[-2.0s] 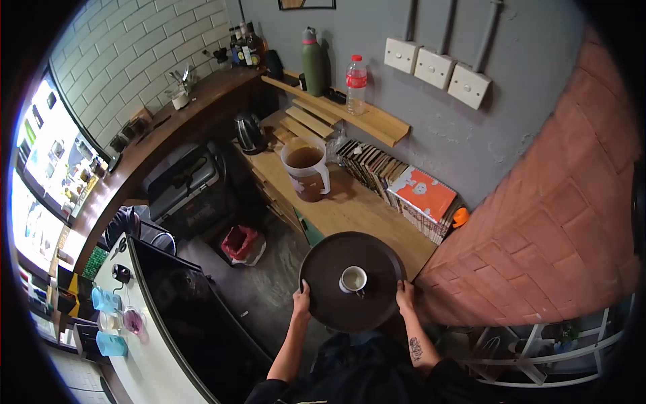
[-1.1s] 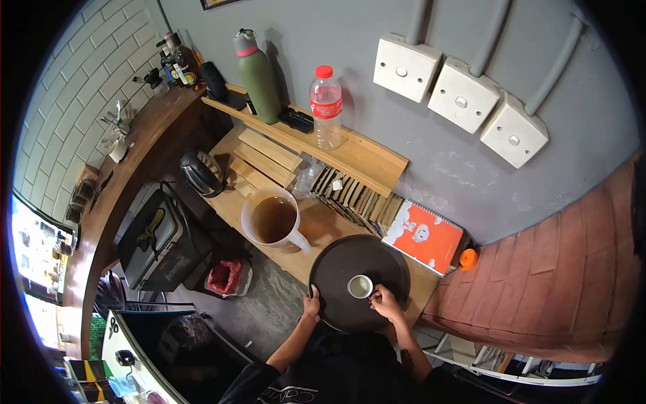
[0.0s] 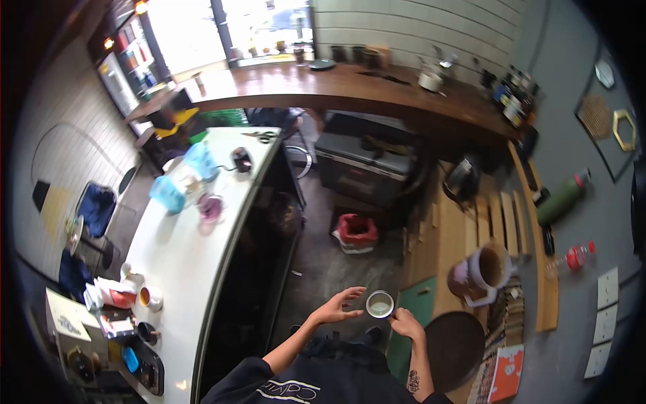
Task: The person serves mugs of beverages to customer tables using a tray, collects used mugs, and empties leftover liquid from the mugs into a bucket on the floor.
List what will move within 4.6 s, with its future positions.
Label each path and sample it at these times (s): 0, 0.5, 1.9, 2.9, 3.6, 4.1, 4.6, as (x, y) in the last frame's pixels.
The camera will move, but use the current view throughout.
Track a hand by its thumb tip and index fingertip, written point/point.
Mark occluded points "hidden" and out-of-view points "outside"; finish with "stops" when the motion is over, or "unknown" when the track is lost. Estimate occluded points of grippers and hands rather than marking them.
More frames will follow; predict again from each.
white mug with gold handle: (380, 305) (209, 295) (156, 274) (139, 269) (138, 274) (136, 285) (131, 291)
wide white mug with white handle: (150, 298) (150, 298) (150, 298) (146, 297) (144, 297) (148, 303) (147, 311)
left hand: (362, 314)/(364, 291) (221, 303)/(202, 281) (148, 296)/(134, 301) (144, 291)/(130, 296) (144, 292)/(131, 295) (150, 298)/(136, 301) (151, 304)/(138, 311)
right hand: (387, 318)/(392, 320) (236, 301)/(246, 303) (170, 277)/(179, 278) (152, 273)/(159, 277) (152, 277)/(158, 279) (148, 287)/(156, 288) (142, 295)/(151, 297)

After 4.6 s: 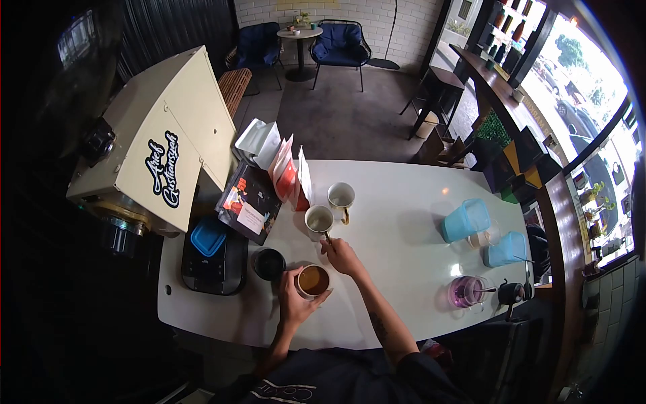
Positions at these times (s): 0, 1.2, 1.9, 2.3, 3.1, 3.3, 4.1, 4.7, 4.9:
wide white mug with white handle: (313, 282) (359, 278) (359, 279) (363, 279) (371, 282) (372, 284) (380, 285) (421, 289) (430, 289)
left hand: (329, 291)/(303, 270) (358, 281)/(346, 259) (288, 282)/(273, 258) (282, 273)/(267, 250) (289, 272)/(278, 253) (312, 277)/(305, 259) (380, 302)/(376, 266) (421, 301)/(418, 269) (430, 297)/(424, 274)
right hand: (323, 241)/(325, 251) (361, 304)/(359, 298) (351, 300)/(348, 305) (365, 297)/(362, 306) (380, 299)/(375, 303) (383, 305)/(378, 303) (448, 328)/(441, 329) (482, 328)/(476, 330) (488, 325)/(482, 328)

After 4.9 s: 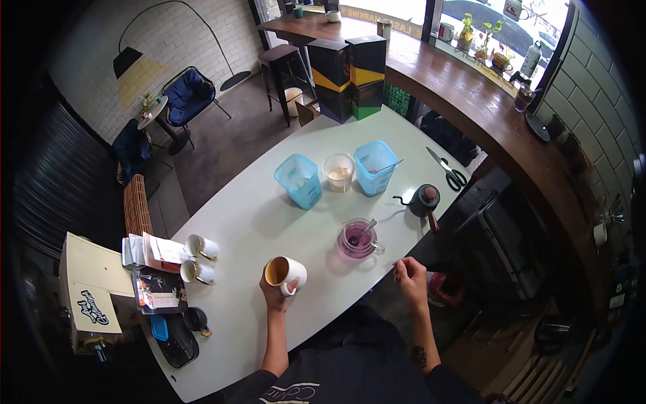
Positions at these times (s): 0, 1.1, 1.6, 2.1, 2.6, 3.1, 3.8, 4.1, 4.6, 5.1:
wide white mug with white handle: (285, 274) (460, 352) (518, 383) (536, 393) (544, 384) (542, 381) (545, 375) stops
translucent plastic pitcher: hidden outside outside outside outside (519, 402) (528, 398) stops
left hand: (294, 280)/(279, 262) (448, 351)/(466, 340) (507, 389)/(515, 372) (524, 400)/(532, 387) (531, 390)/(544, 377) (529, 384)/(544, 374) (532, 380)/(546, 369) stops
right hand: (399, 261)/(395, 266) (468, 370)/(472, 362) outside outside outside outside outside outside stops

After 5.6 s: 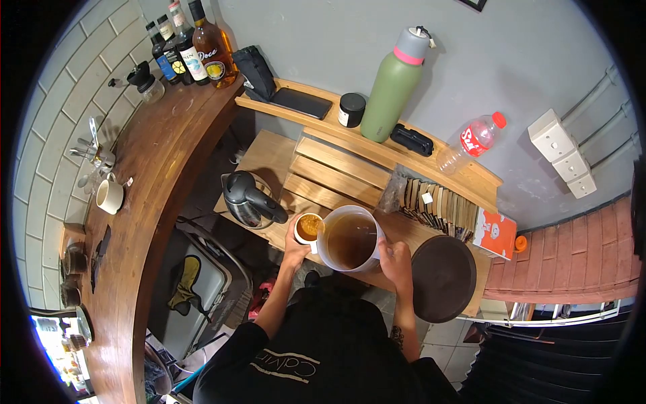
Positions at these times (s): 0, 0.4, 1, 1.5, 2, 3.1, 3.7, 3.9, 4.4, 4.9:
wide white mug with white handle: (308, 229) (309, 230) (314, 231) (323, 232) (331, 244) (445, 325) (459, 308) (462, 292) (458, 279) (449, 278)
translucent plastic pitcher: (350, 239) (351, 240) (359, 242) (379, 243) (395, 249) stops
left hand: (321, 245)/(304, 215) (323, 245)/(305, 216) (327, 248)/(310, 217) (336, 252)/(325, 223) (344, 267)/(336, 233) (435, 343)/(453, 303) (441, 303)/(441, 290) (422, 286)/(421, 274) (423, 277)/(425, 255) (425, 269)/(422, 244)
right hand: (380, 239)/(387, 256) (382, 239)/(388, 256) (391, 239)/(395, 255) (414, 242)/(415, 259) (427, 250)/(420, 265) (443, 346)/(466, 312) (450, 317)/(468, 300) (451, 297)/(469, 287) (451, 284)/(469, 279) (461, 305)/(467, 308)

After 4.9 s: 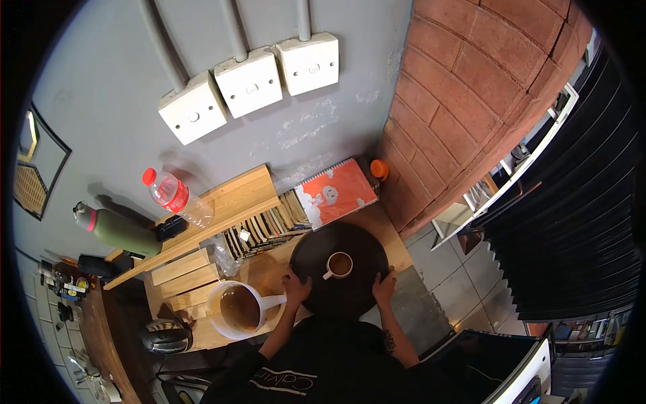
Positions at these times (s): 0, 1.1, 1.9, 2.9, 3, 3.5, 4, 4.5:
round dark brown tray: (339, 271) (439, 291) (532, 288) (577, 309) (576, 314) (580, 340) (568, 371) (555, 402)
wide white mug with white handle: (340, 266) (448, 286) (543, 284) (582, 309) (581, 314) (584, 342) (571, 372) (559, 403)
left hand: (310, 279)/(288, 264) (409, 269)/(402, 273) (543, 254)/(537, 254) (589, 287)/(586, 283) (588, 294)/(586, 291) (591, 330)/(589, 329) (580, 366)/(578, 365) unknown
right hand: (379, 273)/(391, 269) (480, 311)/(479, 313) (544, 320)/(542, 323) (575, 335)/(572, 334) (571, 340)/(569, 340) (576, 357)/(574, 357) (561, 381)/(559, 381) outside

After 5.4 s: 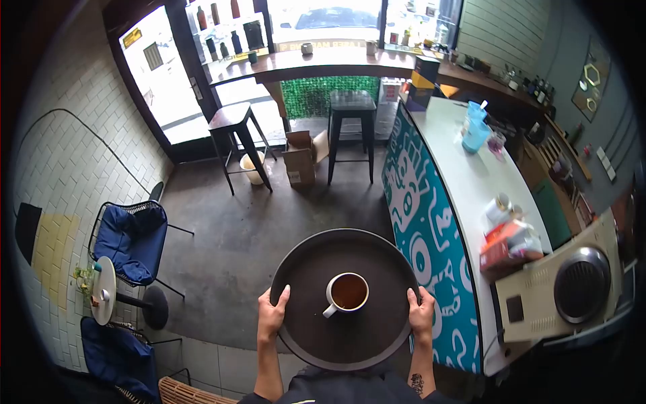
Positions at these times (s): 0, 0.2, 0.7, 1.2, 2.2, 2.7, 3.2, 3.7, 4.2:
round dark brown tray: (345, 299) (332, 240) (325, 137) (332, 86) (338, 66) (343, 65) (346, 64) stops
wide white mug with white handle: (347, 293) (333, 232) (325, 132) (334, 82) (337, 63) (340, 62) (343, 60) (345, 57) (347, 51)
tall white and brown mug: (370, 47) (370, 47) (370, 47) (370, 47) (370, 47) (371, 46) (386, 47) stops
left hand: (287, 287)/(290, 288) (278, 231)/(279, 235) (281, 138)/(284, 138) (292, 88)/(300, 90) (313, 66)/(318, 67) (320, 65)/(324, 67) (326, 64)/(328, 66) (329, 61)/(332, 64) (330, 63)/(334, 65)
right hand: (411, 288)/(411, 298) (396, 232)/(396, 241) (373, 134)/(375, 142) (371, 85)/(371, 90) (364, 54)/(369, 55) (368, 48)/(375, 44) (384, 49)/(390, 46) (383, 46)/(392, 40) (349, 55)/(345, 46)

